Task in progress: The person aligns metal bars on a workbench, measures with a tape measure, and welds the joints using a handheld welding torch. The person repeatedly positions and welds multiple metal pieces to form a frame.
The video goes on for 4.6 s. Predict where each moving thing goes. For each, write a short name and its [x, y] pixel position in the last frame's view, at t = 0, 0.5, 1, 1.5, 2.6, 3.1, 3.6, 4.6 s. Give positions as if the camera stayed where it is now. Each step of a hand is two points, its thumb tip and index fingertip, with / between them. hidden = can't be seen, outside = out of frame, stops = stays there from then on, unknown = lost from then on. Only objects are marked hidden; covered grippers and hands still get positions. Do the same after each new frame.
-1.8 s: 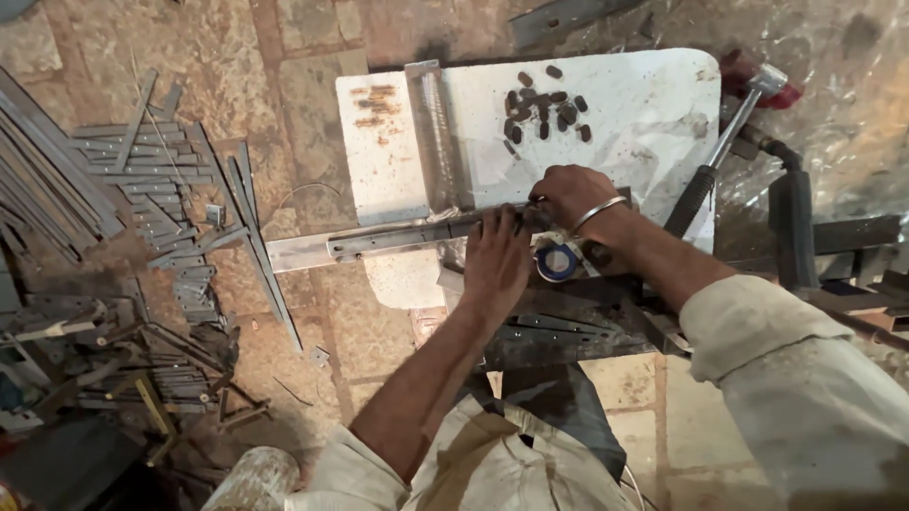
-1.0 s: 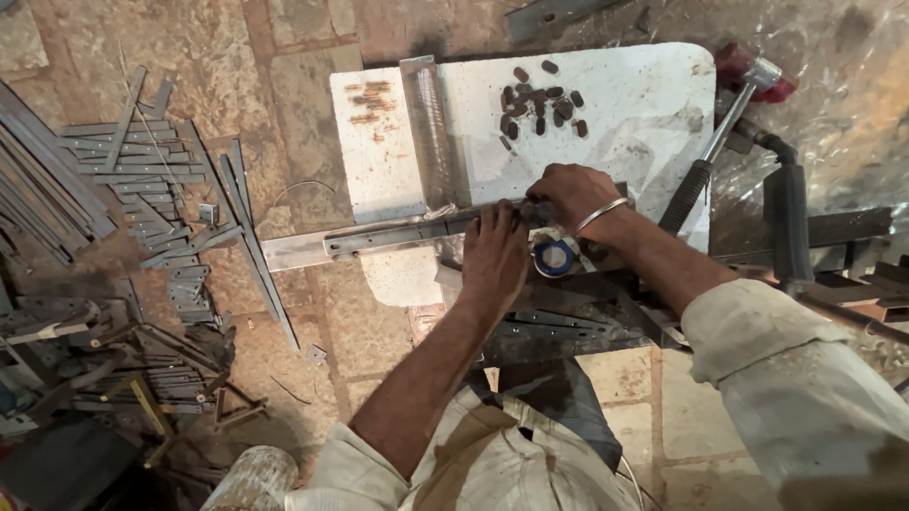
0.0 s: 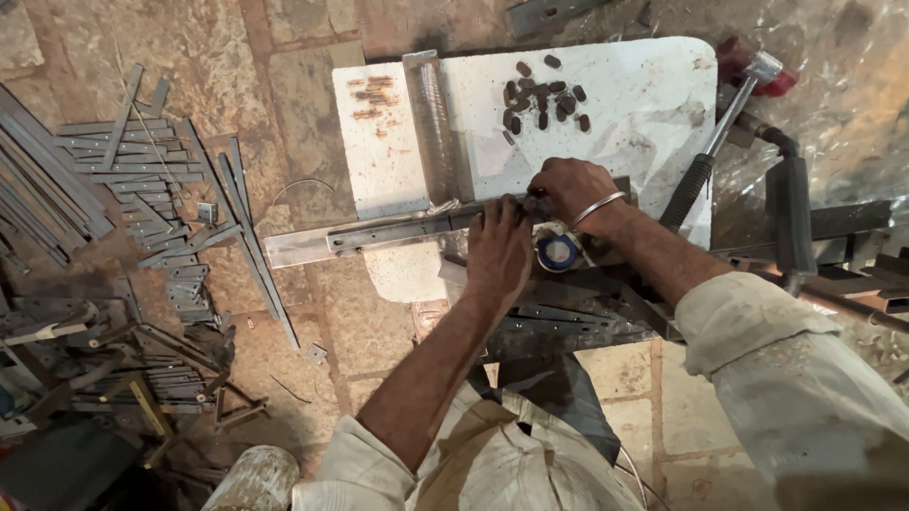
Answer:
welding torch with black handle: [788, 194] [788, 194] [788, 194] hidden [748, 212] [673, 220] [663, 225] [739, 158]
left hand: [524, 240]/[524, 204] [525, 242]/[524, 207] [526, 241]/[524, 212] [531, 244]/[525, 203] [535, 239]/[530, 200] [542, 253]/[534, 204] [540, 247]/[533, 205] [538, 244]/[533, 203]
right hand: [545, 198]/[534, 192] [544, 199]/[534, 190] [541, 201]/[535, 193] [700, 122]/[710, 91] [745, 220]/[739, 250] [670, 229]/[688, 260] [663, 232]/[677, 269] [724, 180]/[741, 177]

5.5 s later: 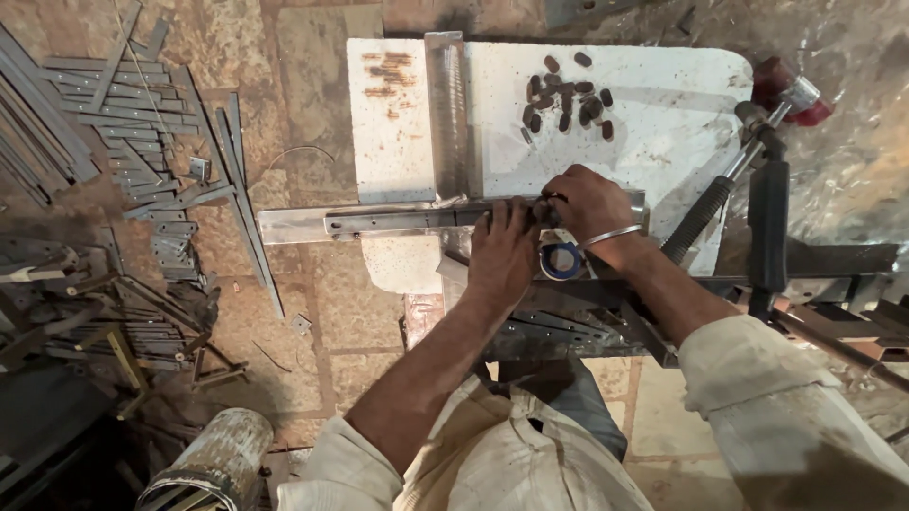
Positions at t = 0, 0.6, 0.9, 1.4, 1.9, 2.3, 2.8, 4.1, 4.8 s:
welding torch with black handle: [768, 199] [768, 199] [768, 199] [768, 199] [768, 199] [768, 199] [768, 199] [768, 199] [699, 245]
left hand: [532, 243]/[538, 204] [531, 244]/[537, 200] [532, 242]/[539, 200] [530, 244]/[541, 199] [530, 242]/[538, 200] [533, 241]/[538, 198] [536, 241]/[538, 201] [499, 253]/[511, 213] [512, 262]/[520, 212]
right hand: [552, 198]/[549, 194] [551, 203]/[548, 194] [551, 203]/[549, 194] [553, 204]/[550, 194] [555, 203]/[550, 197] [579, 192]/[583, 167] [454, 225]/[463, 217] [725, 208]/[781, 182] [697, 255]/[698, 285]

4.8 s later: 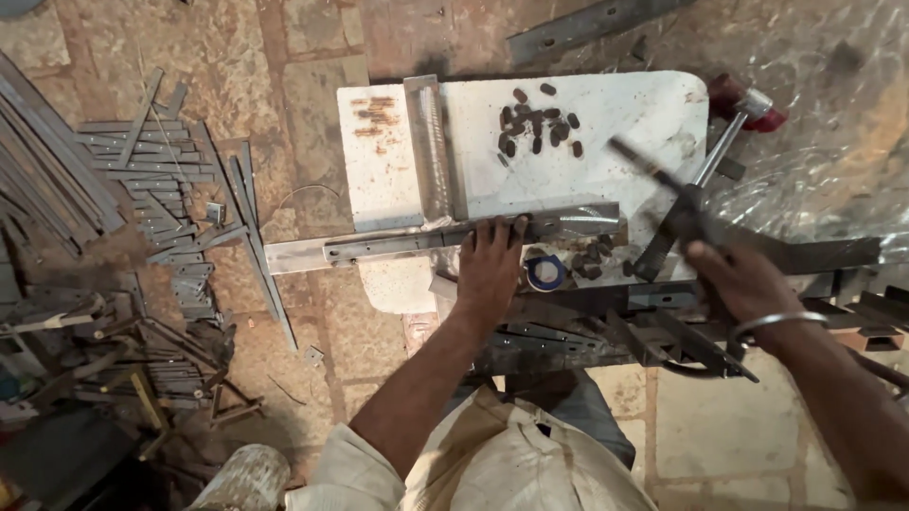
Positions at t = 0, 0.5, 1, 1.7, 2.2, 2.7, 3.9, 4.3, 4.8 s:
welding torch with black handle: [696, 231] [658, 255] [654, 259] [653, 258] [654, 250] [660, 248] [672, 245] [680, 240] [814, 261]
left hand: [516, 266]/[518, 217] [517, 270]/[521, 219] [517, 259]/[525, 219] [520, 257]/[524, 220] [516, 259]/[525, 218] [517, 261]/[525, 218] [522, 262]/[527, 223] [521, 261]/[526, 214] [524, 251]/[535, 210]
right hand: [696, 242]/[703, 271] [645, 258]/[655, 296] [644, 262]/[664, 304] [642, 263]/[667, 306] [644, 260]/[660, 294] [649, 256]/[669, 298] [659, 252]/[666, 288] [662, 248]/[677, 282] [809, 301]/[810, 323]

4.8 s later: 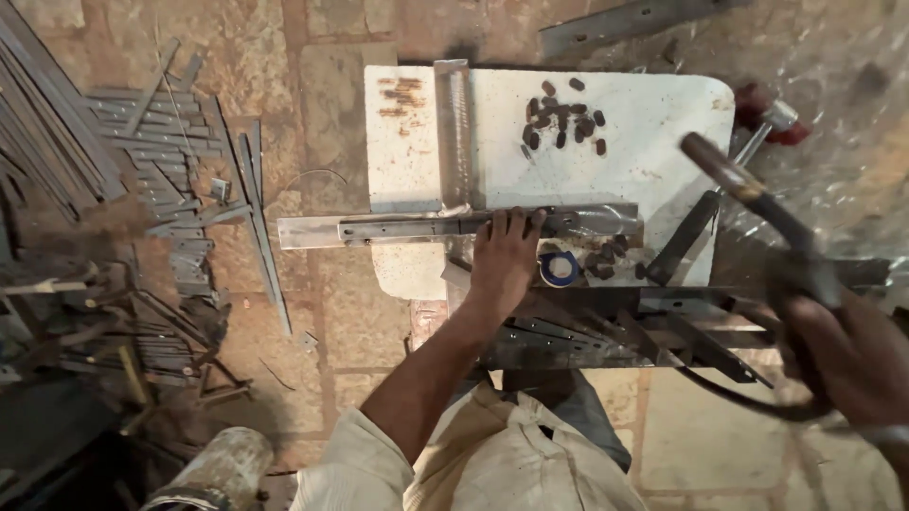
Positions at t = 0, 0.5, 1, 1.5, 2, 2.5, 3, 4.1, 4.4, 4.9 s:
welding torch with black handle: [805, 270] [651, 219] [602, 209] [588, 210] [583, 207] [585, 208] [587, 208] [585, 207] [615, 191] [730, 180]
left hand: [523, 249]/[537, 209] [540, 274]/[532, 239] [608, 296]/[591, 223] [604, 295]/[585, 219] [603, 293]/[586, 224] [611, 299]/[587, 227] [606, 292]/[592, 223] [614, 296]/[593, 222] [607, 298]/[592, 224] [437, 289]/[439, 260]
right hand: [797, 309]/[796, 331] [664, 235]/[694, 262] [613, 219]/[658, 254] [629, 239]/[637, 237] [642, 256]/[609, 226] [608, 237]/[632, 236] [616, 229]/[641, 244] [596, 221]/[632, 244] [629, 206]/[643, 230] [736, 181]/[731, 204]

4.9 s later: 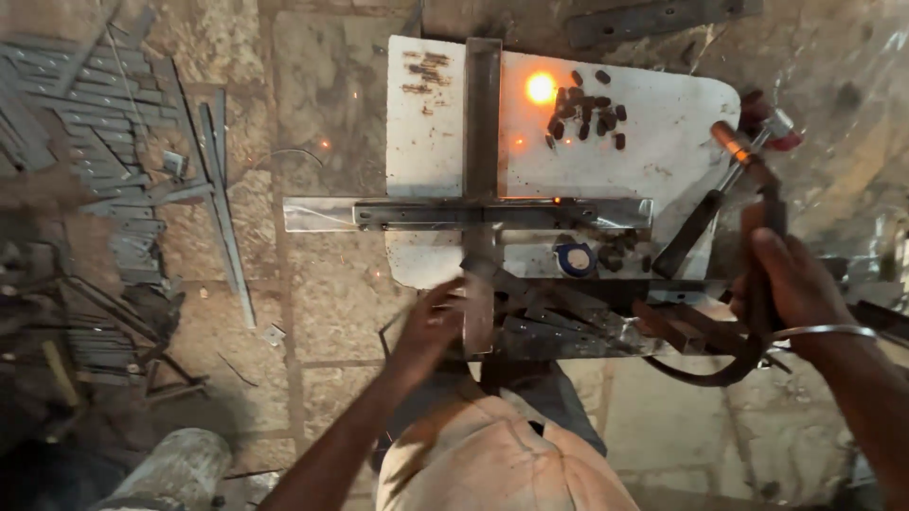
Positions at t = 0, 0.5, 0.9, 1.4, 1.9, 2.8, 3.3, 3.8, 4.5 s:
welding torch with black handle: [764, 234] [782, 235] [720, 237] [714, 247] [743, 313] stops
small dark metal piece: hidden hidden hidden hidden hidden hidden [391, 324] [329, 261] [324, 246]
small metal pin: hidden hidden hidden hidden hidden hidden [421, 318] [389, 177] [367, 180]
left hand: [465, 314]/[463, 284] [358, 295]/[349, 268] [411, 335]/[397, 298] [418, 353]/[400, 317] [374, 332]/[374, 292] [327, 328]/[330, 288] [403, 314]/[411, 304] [388, 188]/[394, 191] [366, 198]/[374, 193]
right hand: [762, 234]/[747, 253] [758, 239]/[775, 244] [710, 256]/[748, 236] [702, 270]/[757, 244] [629, 359]/[645, 351] [643, 292]/[666, 296] [409, 319]/[414, 309] [320, 246]/[345, 249] [321, 228]/[339, 232]

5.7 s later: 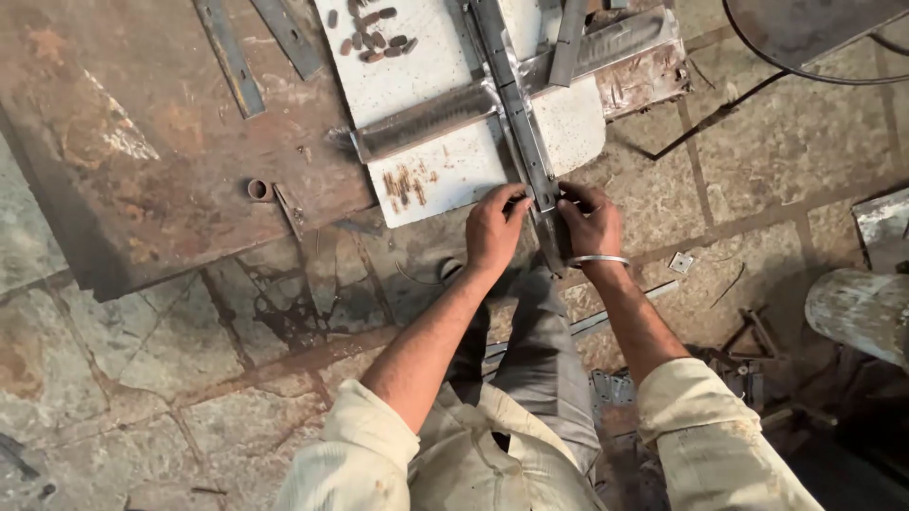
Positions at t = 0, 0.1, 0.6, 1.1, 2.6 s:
small dark metal piece: [572, 200] [571, 201] [572, 205] [556, 216] [554, 214]
right hand: [562, 204]/[563, 185] [562, 205]/[563, 186] [557, 205]/[562, 186] [535, 221]/[556, 193] [537, 224]/[555, 193]

